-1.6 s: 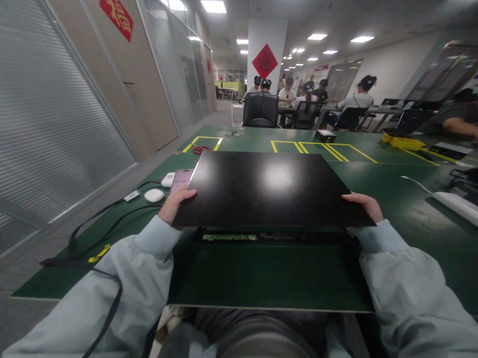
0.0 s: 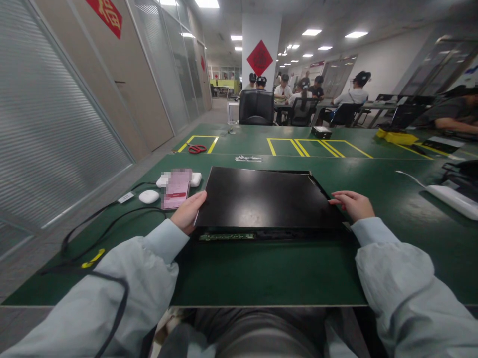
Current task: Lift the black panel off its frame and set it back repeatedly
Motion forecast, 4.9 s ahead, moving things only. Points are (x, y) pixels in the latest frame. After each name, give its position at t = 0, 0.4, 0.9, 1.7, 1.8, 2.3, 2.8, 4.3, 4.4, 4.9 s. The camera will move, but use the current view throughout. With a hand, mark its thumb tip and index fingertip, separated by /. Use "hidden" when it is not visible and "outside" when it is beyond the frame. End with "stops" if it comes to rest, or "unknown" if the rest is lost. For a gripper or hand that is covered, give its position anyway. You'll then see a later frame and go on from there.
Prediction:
left hand: (213, 194)/(215, 192) (208, 203)/(212, 189) (211, 202)/(215, 186) (214, 201)/(214, 187) (213, 201)/(213, 188) (213, 202)/(212, 190) (214, 203)/(211, 192) (214, 204)/(211, 196) (214, 206)/(211, 198) (214, 211)/(212, 203)

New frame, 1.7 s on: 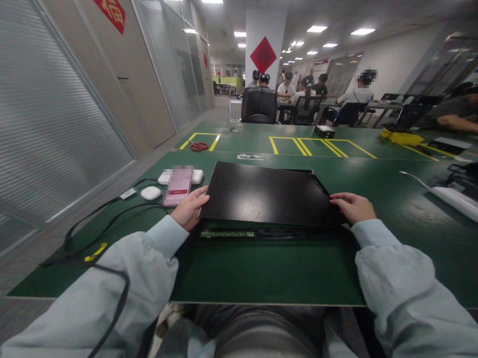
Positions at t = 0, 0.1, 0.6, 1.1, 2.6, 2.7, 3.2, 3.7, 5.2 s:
left hand: (214, 198)/(215, 185) (214, 199)/(214, 185) (213, 200)/(212, 188) (214, 201)/(212, 189) (214, 202)/(211, 194) (214, 203)/(212, 195) (214, 208)/(212, 200) (215, 209)/(212, 201) (213, 229)/(217, 208)

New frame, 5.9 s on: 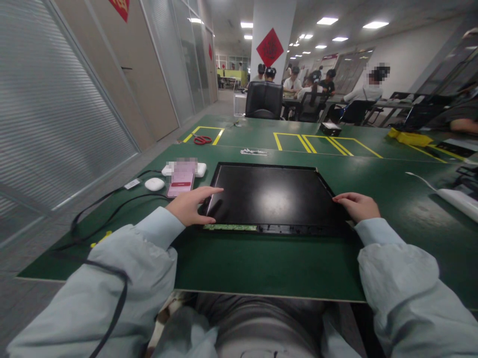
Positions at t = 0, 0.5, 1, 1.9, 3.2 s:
left hand: (215, 220)/(222, 191) (214, 219)/(221, 197) (216, 204)/(218, 197) (211, 203)/(217, 193) (208, 202)/(217, 190)

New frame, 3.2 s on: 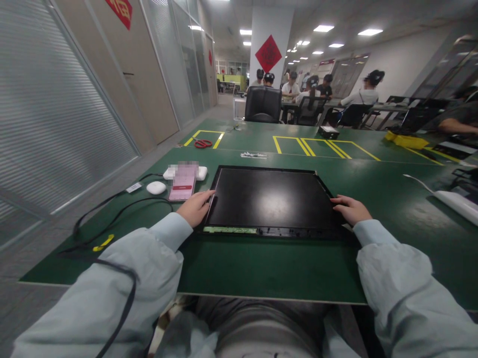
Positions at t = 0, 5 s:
black flat panel: (271, 197) (372, 184)
left hand: (209, 205)/(218, 193) (228, 208)/(217, 187)
right hand: (332, 206)/(330, 203) (367, 202)/(380, 199)

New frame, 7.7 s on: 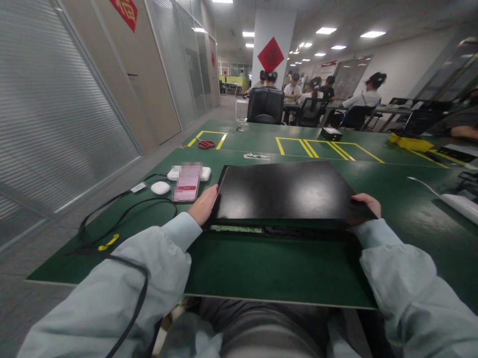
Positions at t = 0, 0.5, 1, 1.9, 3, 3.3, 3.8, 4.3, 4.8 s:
black flat panel: (287, 190) (284, 192) (281, 193) (281, 194) (283, 195) (283, 195) (282, 195) (280, 194) (277, 196)

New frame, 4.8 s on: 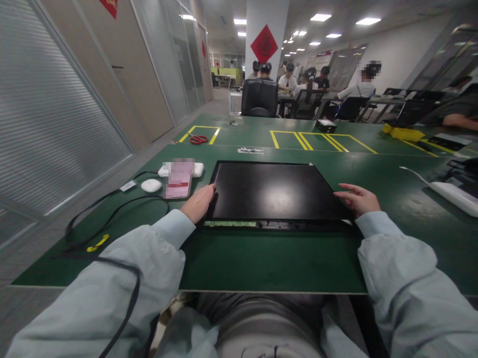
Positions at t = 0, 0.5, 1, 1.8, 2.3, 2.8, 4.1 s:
left hand: (214, 186)/(219, 187) (214, 187)/(218, 186) (218, 200)/(213, 184) (218, 203)/(216, 185) (211, 198)/(202, 201) (210, 199)/(204, 210) (210, 189)/(199, 199)
right hand: (333, 194)/(337, 186) (334, 193)/(335, 188) (332, 198)/(329, 190) stops

